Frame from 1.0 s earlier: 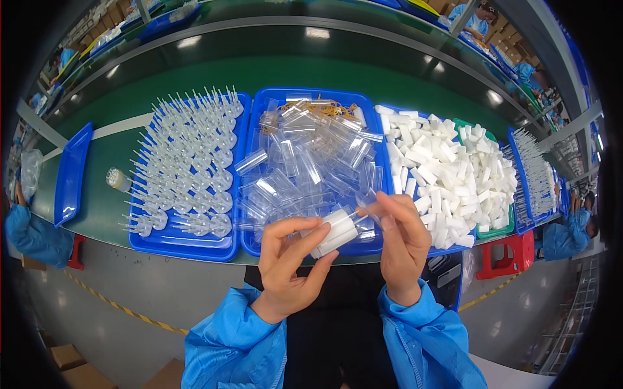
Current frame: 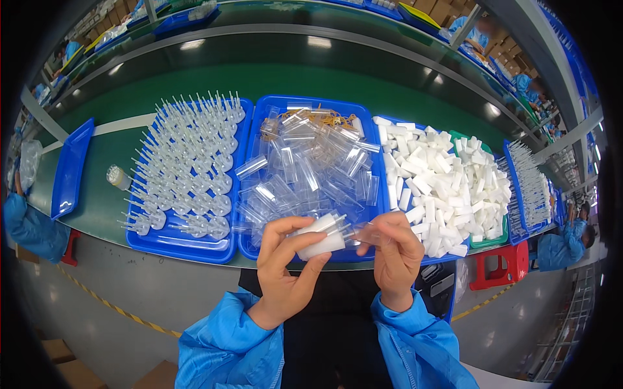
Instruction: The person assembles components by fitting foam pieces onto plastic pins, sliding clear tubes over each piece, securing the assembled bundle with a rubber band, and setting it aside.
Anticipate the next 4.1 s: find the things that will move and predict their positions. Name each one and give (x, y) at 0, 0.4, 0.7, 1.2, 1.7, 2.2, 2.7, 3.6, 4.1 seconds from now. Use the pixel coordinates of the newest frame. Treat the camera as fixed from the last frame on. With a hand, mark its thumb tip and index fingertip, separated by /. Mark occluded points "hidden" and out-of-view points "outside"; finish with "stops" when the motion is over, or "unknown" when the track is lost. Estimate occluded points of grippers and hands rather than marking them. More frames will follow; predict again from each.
bundle of white foam pieces on plastic pins: (320, 236) (314, 236) (317, 237) (317, 238) (320, 239) (338, 234) (353, 227) (344, 229) (297, 225)
clear plastic tube: (365, 234) (369, 228) (358, 235) (357, 236) (359, 236) (367, 219) hidden hidden hidden
left hand: (326, 253)/(321, 235) (320, 252)/(316, 234) (324, 251)/(320, 232) (324, 249)/(322, 232) (327, 252)/(328, 235) (337, 249)/(338, 225) (353, 259)/(339, 227) (358, 277)/(332, 205) (269, 223)/(298, 192)
right hand: (387, 236)/(377, 225) (388, 232)/(387, 212) (375, 239)/(383, 216) (374, 240)/(382, 220) (377, 238)/(384, 221) (358, 236)/(380, 204) (338, 252)/(369, 204) (338, 253)/(367, 207) (374, 119)/(367, 114)

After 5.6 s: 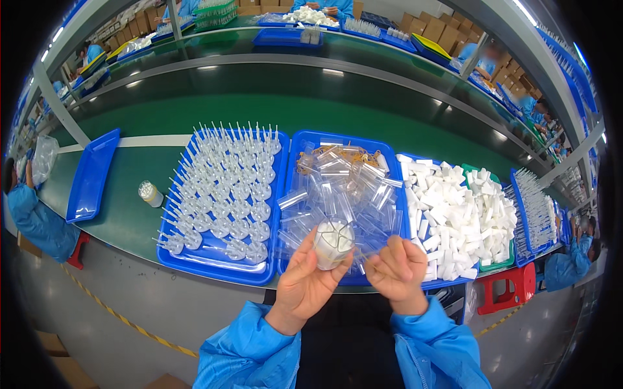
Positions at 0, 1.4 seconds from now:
bundle of white foam pieces on plastic pins: (332, 245) (144, 205)
left hand: (307, 252)/(322, 222) (147, 217)/(143, 189)
right hand: (393, 253)/(384, 256) (384, 264)/(385, 256)

